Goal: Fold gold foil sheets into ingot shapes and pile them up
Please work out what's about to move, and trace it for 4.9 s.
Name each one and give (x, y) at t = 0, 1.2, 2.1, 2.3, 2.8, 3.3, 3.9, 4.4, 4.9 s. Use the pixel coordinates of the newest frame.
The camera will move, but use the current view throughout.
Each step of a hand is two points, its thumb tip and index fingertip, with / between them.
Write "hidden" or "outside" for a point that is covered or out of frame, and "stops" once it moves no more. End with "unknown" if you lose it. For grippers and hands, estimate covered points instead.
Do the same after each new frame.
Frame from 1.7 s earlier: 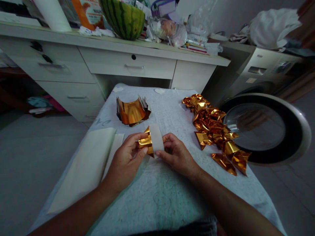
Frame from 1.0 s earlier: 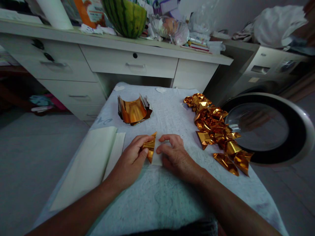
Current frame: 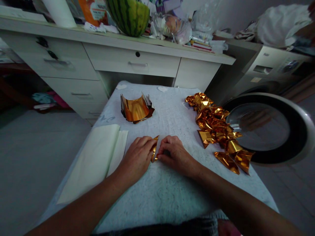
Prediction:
left hand: (151, 150)/(159, 145) (153, 157)/(153, 158) (154, 157)/(154, 158) (153, 158)/(154, 158) (153, 158)/(153, 158) (152, 157)/(154, 157) (152, 158)/(154, 158) (151, 159)/(155, 159) (150, 160)/(154, 159)
right hand: (158, 157)/(159, 157) (159, 154)/(159, 156) (159, 154)/(159, 153) (159, 154)/(159, 153) (157, 155)/(159, 153) (158, 154)/(158, 152) (161, 153)/(160, 144) (163, 143)/(160, 138) (165, 144)/(163, 143)

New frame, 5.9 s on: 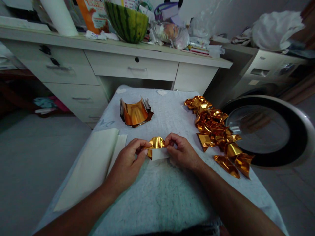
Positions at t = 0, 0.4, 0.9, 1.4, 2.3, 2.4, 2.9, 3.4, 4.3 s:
left hand: (146, 149)/(151, 148) (147, 150)/(154, 150) (149, 154)/(157, 154) (155, 163)/(159, 159) (157, 164)/(162, 157) (157, 164)/(161, 158) (156, 160)/(161, 158) (159, 165)/(159, 163) (159, 159)/(159, 161)
right hand: (169, 149)/(167, 148) (172, 153)/(165, 153) (169, 162)/(165, 157) (171, 166)/(166, 160) (167, 164)/(163, 160) (167, 162)/(163, 160) (173, 166)/(166, 158) (168, 163)/(166, 158) (168, 154)/(164, 158)

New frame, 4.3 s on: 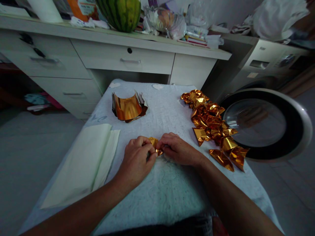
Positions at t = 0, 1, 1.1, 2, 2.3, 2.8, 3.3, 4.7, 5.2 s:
left hand: (153, 154)/(153, 156) (151, 155)/(155, 152) (151, 155)/(155, 152) (152, 154)/(154, 152) (151, 156)/(154, 152) (151, 156)/(153, 152) (151, 156)/(154, 152) (137, 150)/(141, 145) (141, 145)/(142, 138)
right hand: (163, 149)/(158, 153) (161, 151)/(158, 152) (162, 150)/(158, 152) (159, 151)/(157, 150) (156, 152)/(157, 151) (164, 151)/(156, 151) (159, 154)/(159, 154) (162, 150)/(159, 154) (160, 153)/(159, 154)

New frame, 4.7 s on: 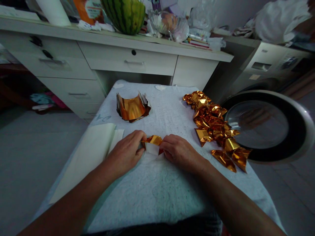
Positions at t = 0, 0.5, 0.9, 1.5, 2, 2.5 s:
left hand: (141, 149)/(145, 144) (144, 144)/(146, 138) (147, 145)/(149, 147) (148, 149)/(150, 151) (151, 150)/(153, 152) (150, 149)/(152, 150)
right hand: (165, 150)/(162, 154) (163, 152)/(162, 153) (168, 149)/(164, 152) (169, 147)/(162, 146) (164, 147)/(160, 151) (167, 148)/(164, 149)

